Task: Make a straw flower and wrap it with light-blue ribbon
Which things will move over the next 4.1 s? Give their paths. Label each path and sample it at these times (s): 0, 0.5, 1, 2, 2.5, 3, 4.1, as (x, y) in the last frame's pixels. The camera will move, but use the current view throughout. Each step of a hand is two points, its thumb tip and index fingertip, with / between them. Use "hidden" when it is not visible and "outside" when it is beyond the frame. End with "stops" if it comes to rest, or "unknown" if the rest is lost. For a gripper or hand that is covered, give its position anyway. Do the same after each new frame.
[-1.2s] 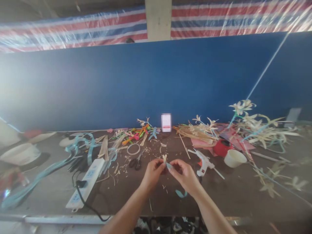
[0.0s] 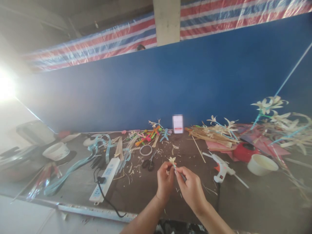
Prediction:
small straw flower on a thin stem: (173, 161) (175, 164) (178, 166) (181, 165) (180, 171) (181, 175) (183, 178)
short light-blue ribbon strip: (183, 176) (189, 188) (196, 203) (197, 203) (191, 193) (186, 183) (181, 188)
left hand: (175, 167)/(176, 166) (176, 169)/(178, 170) (179, 172)/(181, 173) (179, 172)/(183, 175) (180, 175)/(181, 177) (181, 177)/(183, 177) (177, 176)/(179, 176)
right hand: (179, 173)/(175, 173) (181, 177)/(176, 175) (182, 172)/(182, 173) (185, 171)/(184, 172) (185, 173)/(186, 177) (186, 176)/(186, 178) (187, 176)/(187, 180)

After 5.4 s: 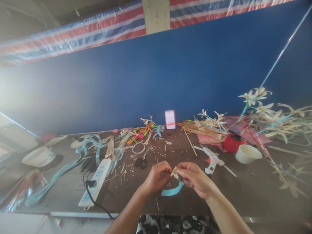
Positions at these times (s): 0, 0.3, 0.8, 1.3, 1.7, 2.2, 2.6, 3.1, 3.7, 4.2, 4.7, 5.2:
small straw flower on a thin stem: (175, 173) (175, 174) (176, 175) (176, 177) (178, 174) (171, 153) (169, 143) (172, 148) (172, 152) stops
short light-blue ribbon strip: (174, 191) (172, 188) (172, 189) (174, 194) (173, 192) (175, 173) (174, 164) (173, 163) (171, 170) (172, 165) (175, 168) (178, 172)
left hand: (173, 174)/(172, 176) (174, 176)/(174, 177) (175, 176)/(174, 178) (174, 177)/(175, 177) (174, 174)/(176, 174) (171, 155)/(172, 155) (169, 146)/(170, 145) (171, 150)/(172, 149) (170, 153)/(171, 153) (169, 154)/(170, 153) (173, 156)/(173, 155) (173, 157)/(173, 156)
right hand: (178, 169)/(180, 174) (178, 170)/(181, 176) (178, 168)/(179, 172) (176, 165)/(179, 176) (175, 161)/(181, 172) (174, 153)/(174, 158) (176, 142)/(175, 146) (173, 150)/(172, 154) (172, 154)/(168, 158) (173, 161)/(173, 167) (178, 149)/(177, 152) (175, 156)/(175, 156)

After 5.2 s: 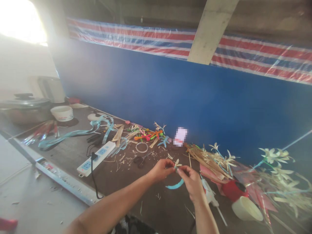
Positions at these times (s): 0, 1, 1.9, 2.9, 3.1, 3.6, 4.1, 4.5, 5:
short light-blue ribbon strip: (176, 186) (175, 194) (176, 198) (180, 177) (181, 178) (180, 178) (178, 177) (177, 174) (175, 198)

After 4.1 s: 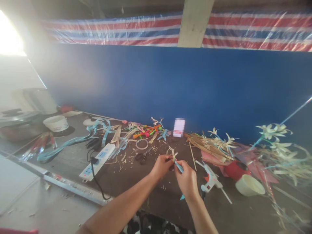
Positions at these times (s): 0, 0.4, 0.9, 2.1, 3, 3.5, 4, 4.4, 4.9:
small straw flower on a thin stem: (174, 156) (173, 156) (173, 157) (172, 157) (171, 156) (171, 157) (169, 157) (167, 157) (161, 153)
short light-blue ribbon strip: (179, 168) (178, 165) (178, 188) (177, 186) (177, 187) (177, 187) (177, 185) (178, 188) (173, 164)
left hand: (175, 160)/(177, 163) (175, 160)/(177, 160) (174, 161)/(173, 161) (173, 163)/(172, 163) (173, 162)/(173, 162) (173, 163)/(170, 162) (171, 163)/(169, 163) (169, 161)/(166, 161) (164, 157)/(162, 157)
right hand: (176, 166)/(175, 165) (176, 164)/(175, 163) (176, 164)/(174, 165) (175, 165)/(174, 167) (174, 165)/(173, 166) (174, 166)/(173, 166) (175, 163)/(173, 165) (176, 165)/(176, 168) (186, 165)/(185, 161)

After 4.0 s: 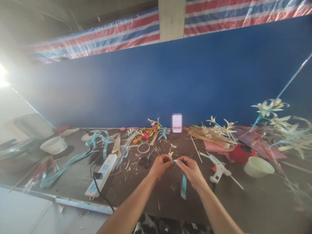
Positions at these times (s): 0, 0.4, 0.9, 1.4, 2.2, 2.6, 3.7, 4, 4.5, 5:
small straw flower on a thin stem: (171, 156) (169, 156) (163, 154) (169, 155) (171, 156) (171, 156) (163, 157) (167, 160) stops
short light-blue ribbon strip: (184, 184) (186, 186) (177, 162) (181, 161) (183, 164) (183, 164) (178, 168) (179, 169) (178, 167) (172, 163)
white hot glue gun: (219, 168) (219, 168) (219, 168) (219, 168) (219, 168) (219, 168) (219, 166) (220, 167) (197, 175) (188, 176)
left hand: (174, 162)/(172, 163) (171, 160)/(169, 161) (166, 157)/(164, 157) (172, 159)/(171, 161) (172, 161)/(172, 162) (172, 161)/(173, 163) (166, 159)/(166, 161) (169, 162)/(170, 164) stops
right hand: (178, 162)/(177, 164) (180, 163)/(181, 166) (190, 160)/(189, 156) (173, 166)/(174, 169) (176, 167)/(176, 170) (176, 169)/(176, 170) (216, 171)/(221, 177) (217, 174)/(221, 179) (199, 188)/(200, 182) (188, 188)/(190, 183)

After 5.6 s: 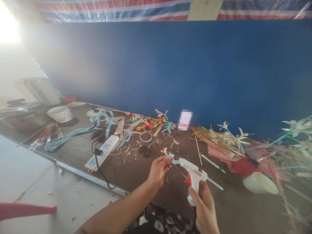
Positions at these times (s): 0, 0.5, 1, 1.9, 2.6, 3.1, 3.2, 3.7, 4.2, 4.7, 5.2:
small straw flower on a thin stem: (166, 153) (166, 154) (166, 153) (168, 154) (169, 157) stops
short light-blue ribbon strip: (174, 161) (173, 160) (173, 157) (178, 161) (179, 162) stops
white hot glue gun: (194, 175) (193, 174) (191, 173) (227, 176) stops
left hand: (168, 157)/(170, 158) (169, 158)/(170, 159) (168, 158)/(169, 158) (170, 158)/(171, 159) (172, 163)/(173, 164) (173, 163)/(174, 163) (174, 163)/(175, 163) (174, 166)/(173, 166) (173, 162)/(172, 166) (174, 164)/(175, 165) (175, 165)/(176, 168)
right hand: (191, 186)/(194, 179) (189, 185)/(192, 179) (187, 185)/(191, 178) (211, 180)/(211, 177) (174, 166)/(173, 167) (177, 165)/(176, 168) (177, 165)/(177, 168) (176, 166)/(176, 170) (175, 166)/(174, 165) (177, 166)/(176, 169) (176, 167)/(175, 168)

